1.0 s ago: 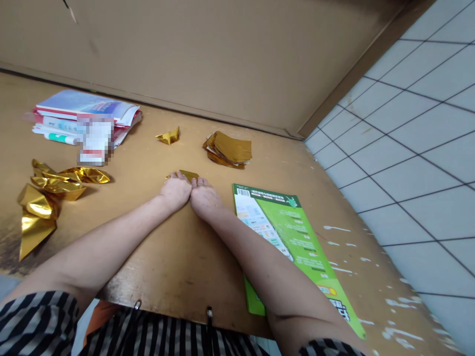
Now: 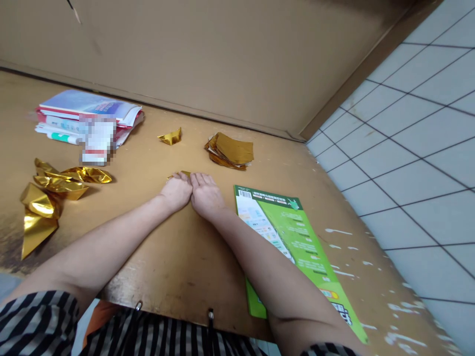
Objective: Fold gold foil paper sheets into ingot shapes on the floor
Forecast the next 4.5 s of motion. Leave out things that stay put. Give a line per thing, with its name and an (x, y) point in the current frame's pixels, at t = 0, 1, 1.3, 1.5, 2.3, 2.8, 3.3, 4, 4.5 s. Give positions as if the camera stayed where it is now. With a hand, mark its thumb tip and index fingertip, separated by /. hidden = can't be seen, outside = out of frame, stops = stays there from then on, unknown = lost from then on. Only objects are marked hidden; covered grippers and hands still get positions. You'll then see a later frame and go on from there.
left hand: (184, 185)/(186, 178) (185, 183)/(186, 180) (185, 184)/(191, 176) (185, 184)/(189, 175) (182, 185)/(180, 186) (182, 186)/(183, 187) (175, 180)/(176, 185) stops
right hand: (194, 188)/(189, 176) (188, 189)/(188, 175) (188, 189)/(189, 174) (188, 189)/(188, 175) (187, 188)/(188, 175) (186, 189)/(182, 179) (192, 188)/(189, 187) (199, 186)/(194, 187) (201, 185)/(195, 185)

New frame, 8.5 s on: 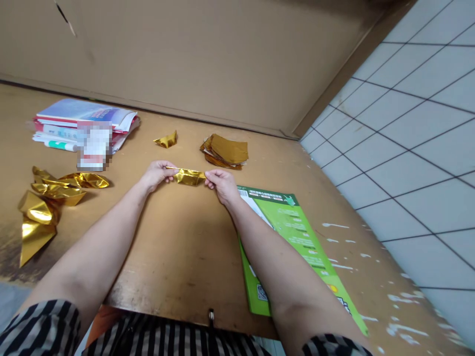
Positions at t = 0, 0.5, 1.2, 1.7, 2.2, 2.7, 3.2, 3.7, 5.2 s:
gold foil paper ingot: (190, 177) (191, 180) (193, 183) (193, 181) (189, 187) (185, 186) (184, 187) (193, 181) (195, 171)
left hand: (182, 172)/(176, 171) (188, 176)/(182, 176) (193, 183)/(186, 188) (192, 181)/(182, 183) (194, 186)/(188, 186) (197, 182)/(188, 180) (197, 182)/(188, 182) (191, 188)/(184, 186) (182, 171)/(182, 166)
right hand: (201, 171)/(205, 177) (198, 174)/(202, 177) (196, 174)/(202, 180) (199, 173)/(204, 178) (191, 179)/(199, 185) (188, 184)/(196, 189) (189, 180)/(197, 186) (201, 168)/(208, 179) (204, 173)/(208, 171)

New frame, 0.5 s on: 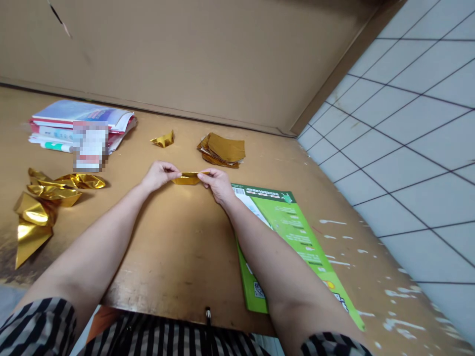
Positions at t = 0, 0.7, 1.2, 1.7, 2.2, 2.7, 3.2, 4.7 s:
gold foil paper ingot: (188, 179) (190, 182) (189, 180) (185, 186) (182, 185) (181, 186) (190, 179) (191, 170)
left hand: (184, 175)/(179, 175) (190, 182)/(182, 187) (189, 180)/(179, 182) (190, 185)/(185, 185) (194, 180)/(184, 179) (194, 181)/(185, 181) (187, 187)/(180, 185) (179, 170)/(179, 166)
right hand: (194, 173)/(199, 176) (192, 173)/(199, 179) (195, 171)/(200, 177) (187, 178)/(196, 183) (184, 183)/(192, 187) (185, 178)/(194, 184) (197, 167)/(205, 177) (201, 172)/(204, 170)

